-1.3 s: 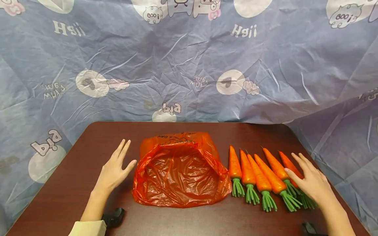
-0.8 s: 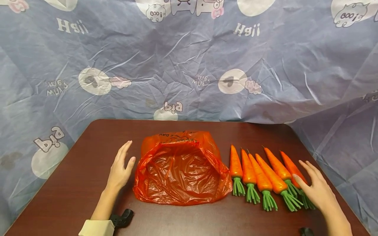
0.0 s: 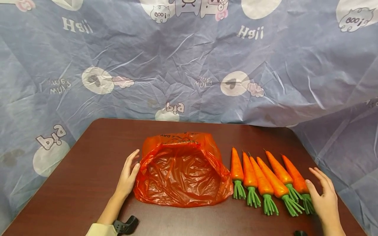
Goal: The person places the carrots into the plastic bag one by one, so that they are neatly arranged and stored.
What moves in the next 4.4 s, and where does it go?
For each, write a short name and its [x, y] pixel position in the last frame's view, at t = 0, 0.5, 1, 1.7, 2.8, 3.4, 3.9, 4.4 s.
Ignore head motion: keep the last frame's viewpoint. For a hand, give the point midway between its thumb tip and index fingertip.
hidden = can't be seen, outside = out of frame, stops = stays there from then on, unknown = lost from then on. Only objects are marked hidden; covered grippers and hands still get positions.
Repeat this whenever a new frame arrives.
orange toy carrot with green top: [297, 178] [297, 178] [297, 178] [302, 181] [310, 180] [298, 174] [287, 170] [272, 172]
left hand: [143, 158] [151, 161] [151, 161] [148, 158] stops
right hand: [313, 174] [308, 176] [304, 178] [308, 181] [316, 180] [304, 174] [290, 172] [274, 174]

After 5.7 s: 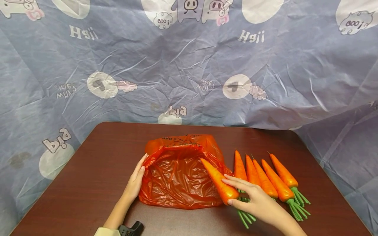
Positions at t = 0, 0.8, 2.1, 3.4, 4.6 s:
orange toy carrot with green top: [222, 186] [198, 183] [164, 172] [154, 171] [155, 170]
right hand: [228, 190] [201, 186] [165, 172] [156, 170] [159, 173]

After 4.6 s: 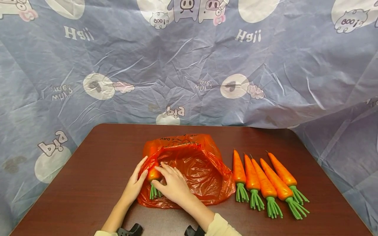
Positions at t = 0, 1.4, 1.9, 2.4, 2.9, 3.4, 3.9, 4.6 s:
right hand: [157, 175] [190, 169] [208, 172] [234, 170] [263, 167] [283, 166] [290, 172] [288, 178]

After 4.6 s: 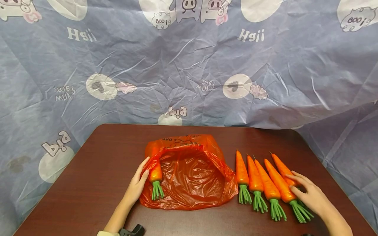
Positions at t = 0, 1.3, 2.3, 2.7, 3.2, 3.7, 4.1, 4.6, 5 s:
orange toy carrot with green top: [287, 174] [293, 175] [262, 171] [238, 178] [215, 184] [194, 180] [181, 172] [173, 169] [169, 168]
right hand: [292, 180] [297, 179] [267, 182] [246, 188] [221, 192] [198, 186] [183, 176] [175, 171] [171, 171]

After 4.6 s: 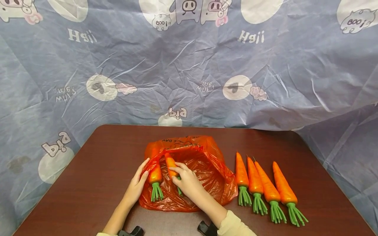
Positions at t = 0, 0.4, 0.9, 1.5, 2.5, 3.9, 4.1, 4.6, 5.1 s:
right hand: [174, 172] [171, 172] [167, 172] [170, 172] [199, 162] [279, 172] [285, 174] [283, 184] [287, 185]

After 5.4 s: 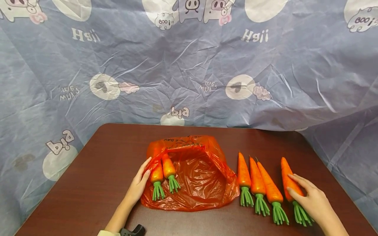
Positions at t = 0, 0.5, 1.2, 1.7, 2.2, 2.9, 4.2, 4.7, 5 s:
orange toy carrot with green top: [292, 187] [280, 184] [244, 186] [219, 183] [201, 179] [184, 170] [181, 168] stops
right hand: [291, 182] [280, 177] [243, 180] [218, 180] [199, 177] [182, 166] [184, 165] [198, 168] [217, 170]

